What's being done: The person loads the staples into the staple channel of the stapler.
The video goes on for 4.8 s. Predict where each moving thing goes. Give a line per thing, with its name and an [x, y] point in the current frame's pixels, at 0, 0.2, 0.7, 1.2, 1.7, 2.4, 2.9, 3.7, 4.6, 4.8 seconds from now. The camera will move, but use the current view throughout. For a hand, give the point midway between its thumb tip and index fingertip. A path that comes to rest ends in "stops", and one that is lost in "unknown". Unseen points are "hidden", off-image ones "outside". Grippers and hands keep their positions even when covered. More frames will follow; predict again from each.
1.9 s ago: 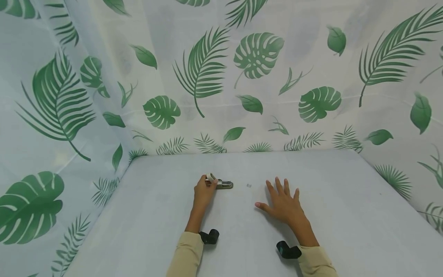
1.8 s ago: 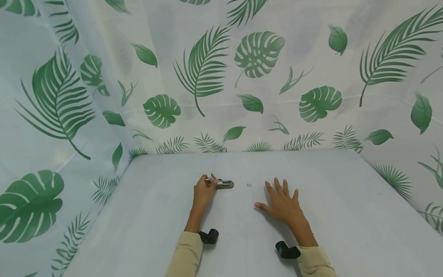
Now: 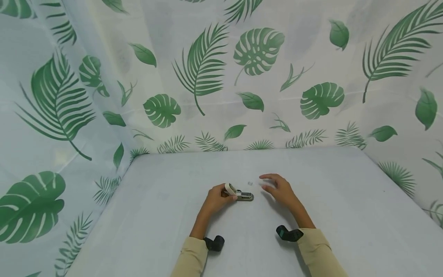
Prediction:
strip of staples: [250, 183] [250, 183] [250, 183] [249, 183] [253, 178] [259, 177] [259, 183] [249, 189] [244, 192] [244, 193]
right hand: [268, 182] [264, 181] [259, 182] [256, 181] [259, 176] [266, 177] [267, 183] [257, 189] [253, 193] [252, 193]

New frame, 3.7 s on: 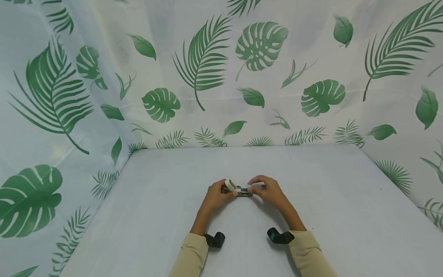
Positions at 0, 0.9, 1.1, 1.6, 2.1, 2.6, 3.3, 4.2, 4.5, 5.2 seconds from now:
left hand: [243, 190] [243, 190] [242, 190] [242, 190] [242, 189] [242, 189] [242, 189] [242, 183] [246, 183] [251, 184]

